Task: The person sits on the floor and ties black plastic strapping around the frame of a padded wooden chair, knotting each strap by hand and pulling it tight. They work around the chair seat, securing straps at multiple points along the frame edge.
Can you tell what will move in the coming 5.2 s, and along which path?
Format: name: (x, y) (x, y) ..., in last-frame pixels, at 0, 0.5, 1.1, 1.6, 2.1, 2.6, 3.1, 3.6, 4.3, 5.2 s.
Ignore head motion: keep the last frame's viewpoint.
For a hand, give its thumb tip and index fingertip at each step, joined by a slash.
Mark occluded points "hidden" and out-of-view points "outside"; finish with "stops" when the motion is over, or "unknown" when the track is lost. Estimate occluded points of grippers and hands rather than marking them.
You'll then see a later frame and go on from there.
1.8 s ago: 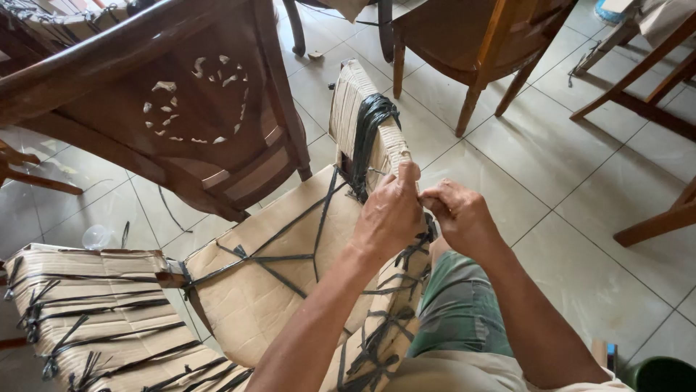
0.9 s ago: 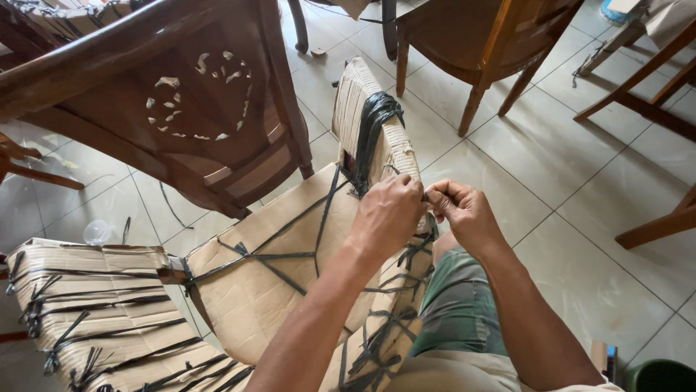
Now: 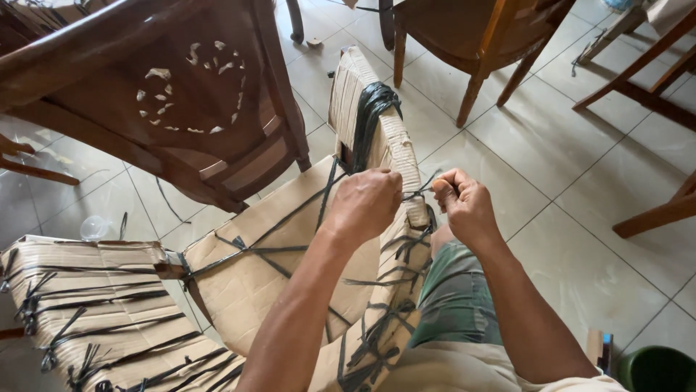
bundle of black plastic straps: (372, 106) (372, 106) (372, 106) (359, 103) (353, 159) (381, 155) (380, 152) (380, 152) (380, 152) (344, 192)
black plastic strap: hidden hidden hidden hidden hidden hidden hidden hidden (403, 127) (278, 172)
left hand: (400, 190)/(391, 191) (392, 195)/(387, 197) (369, 174)/(367, 176) (362, 256)/(354, 259) (363, 269)/(351, 264) (362, 270)/(349, 262) (356, 257)/(346, 251) (355, 259)/(344, 252) (352, 255)/(339, 251) (246, 188)/(256, 200)
right hand: (435, 181)/(434, 189) (433, 182)/(431, 193) (456, 157)/(457, 145) (361, 107)/(363, 67) (389, 151)/(380, 133) (419, 141)/(413, 122) (417, 114)/(423, 114) (404, 135)/(403, 114) (410, 126)/(407, 121) (307, 174)/(300, 163)

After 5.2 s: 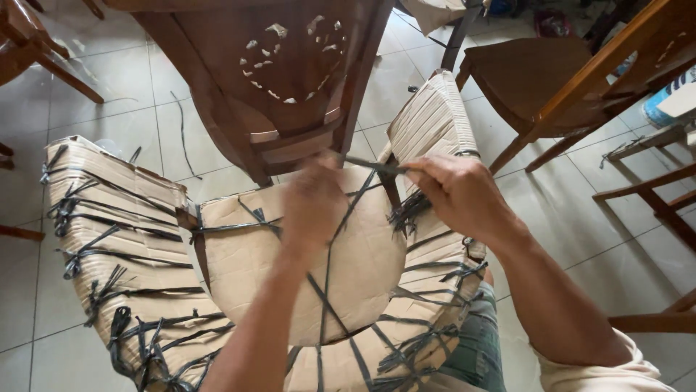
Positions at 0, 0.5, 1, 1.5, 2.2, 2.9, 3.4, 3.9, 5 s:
bundle of black plastic straps: (419, 205) (429, 194) (473, 182) stops
black plastic strap: (375, 166) (336, 152) (355, 194) (397, 180) (421, 162) (399, 183) (422, 178) (453, 148) (488, 60)
left hand: (333, 170)/(337, 184) (212, 145)/(237, 167) (298, 158)/(288, 149) (370, 192)/(370, 203) (337, 197)/(335, 203) (395, 181)/(392, 185) (404, 180)/(402, 184) (366, 141)/(355, 145) (479, 79)/(477, 71)
right hand: (409, 176)/(404, 164) (432, 153)/(435, 154) (415, 171)/(414, 171) (429, 168)/(433, 167) (523, 151)/(521, 146) (425, 187)/(419, 196) (425, 167)/(415, 171) (525, 130)/(511, 128) (491, 56)/(490, 55)

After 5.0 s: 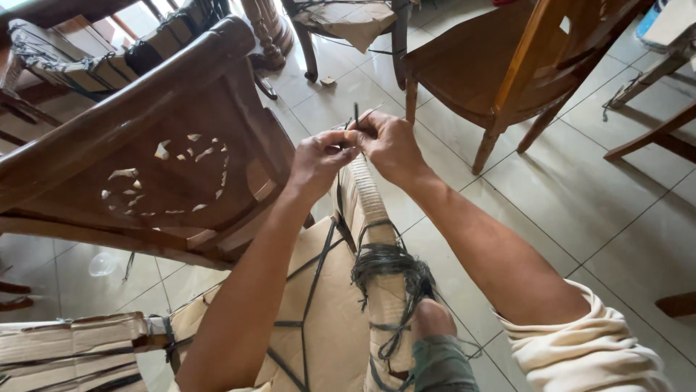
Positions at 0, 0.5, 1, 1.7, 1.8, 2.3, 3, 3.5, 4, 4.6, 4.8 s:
black plastic strap: (356, 131) (346, 135) (346, 138) (349, 150) (350, 151) (344, 155) (333, 164) (343, 154) (345, 152) (353, 152) (353, 153)
left hand: (357, 151)/(356, 138) (354, 141)/(353, 142) (345, 135)/(347, 130) (343, 140)/(345, 143) (347, 142)/(349, 145) (344, 139)/(346, 146) (329, 134)/(326, 137) (348, 153)/(339, 147) (328, 157)/(329, 158) (335, 149)/(339, 151) (343, 139)/(346, 145)
right hand: (350, 132)/(352, 130) (353, 127)/(343, 127) (357, 114)/(355, 123) (375, 97)/(370, 107) (374, 93)/(370, 104) (350, 150)/(344, 126) (352, 164)/(340, 154) (348, 140)/(350, 141) (364, 139)/(370, 142) (387, 150)/(393, 157) (392, 146)/(397, 155)

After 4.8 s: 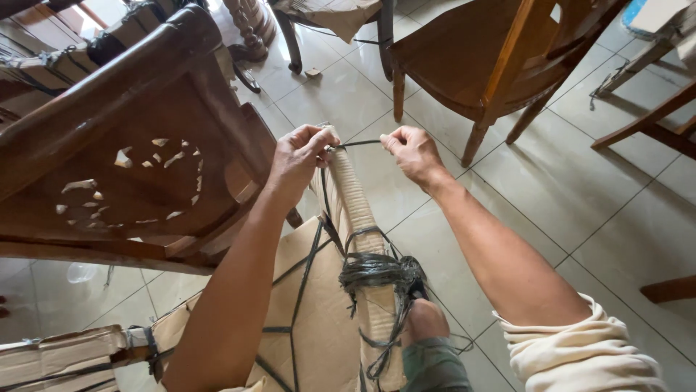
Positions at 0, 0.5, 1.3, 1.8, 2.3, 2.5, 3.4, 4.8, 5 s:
left hand: (329, 132)/(332, 138) (349, 141)/(347, 134) (341, 130)/(340, 133) (331, 132)/(313, 116) (336, 140)/(319, 116) (334, 141)/(319, 118) (334, 138)/(333, 136) (326, 156)/(323, 145) (326, 156)/(319, 151)
right hand: (381, 137)/(386, 147) (358, 109)/(360, 116) (342, 131)/(339, 134) (339, 130)/(342, 131) (342, 140)/(331, 128) (347, 147)/(340, 136) (341, 136)/(341, 141) (349, 132)/(354, 141) (349, 135)/(353, 143)

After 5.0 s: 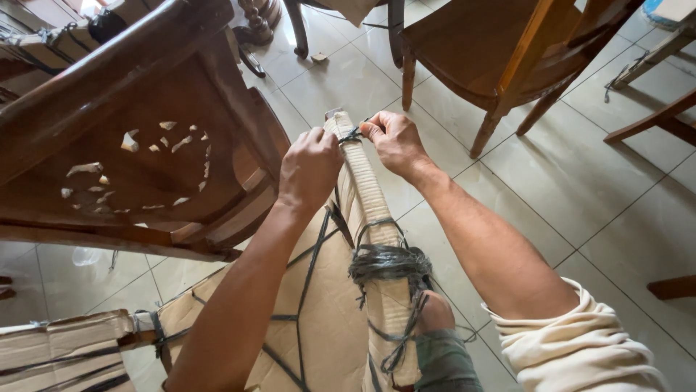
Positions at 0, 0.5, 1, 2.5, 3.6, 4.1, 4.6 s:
bundle of black plastic straps: (386, 264) (386, 264) (399, 253) (386, 349) stops
black plastic strap: hidden hidden hidden (362, 341) (311, 338) (274, 360) (244, 349)
left hand: (339, 147)/(332, 141) (353, 285)/(355, 229) (369, 275)/(365, 265) (311, 368)/(317, 360) (215, 365)/(242, 361) (180, 367)/(206, 356) (180, 364)/(200, 374)
right hand: (362, 126)/(365, 134) (420, 248)/(403, 199) (434, 272)/(422, 264) (423, 338)/(422, 331) (408, 335)/(395, 321) (368, 350)/(367, 315) (310, 349)/(327, 341)

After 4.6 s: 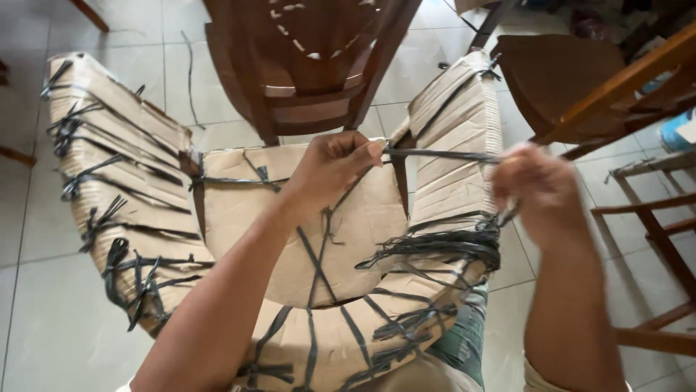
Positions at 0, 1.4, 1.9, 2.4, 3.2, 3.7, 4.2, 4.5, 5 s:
black plastic strap: (440, 155) (432, 179) (449, 165) (366, 160) (422, 183) (413, 158) (401, 180) (454, 185) (538, 172)
left hand: (378, 144)/(377, 165) (418, 183)/(417, 186) (389, 173)/(388, 175) (358, 162)/(349, 168) (402, 183)/(395, 187) (408, 162)/(402, 167) (422, 182)/(419, 188) (413, 163)/(414, 170) (473, 122)/(472, 132)
right hand: (512, 168)/(503, 179) (442, 178)/(437, 189) (520, 165)/(499, 180) (592, 163)/(575, 164) (466, 198)/(458, 195) (449, 204)/(438, 203) (412, 198)/(403, 197) (487, 180)/(479, 180) (600, 160)/(571, 164)

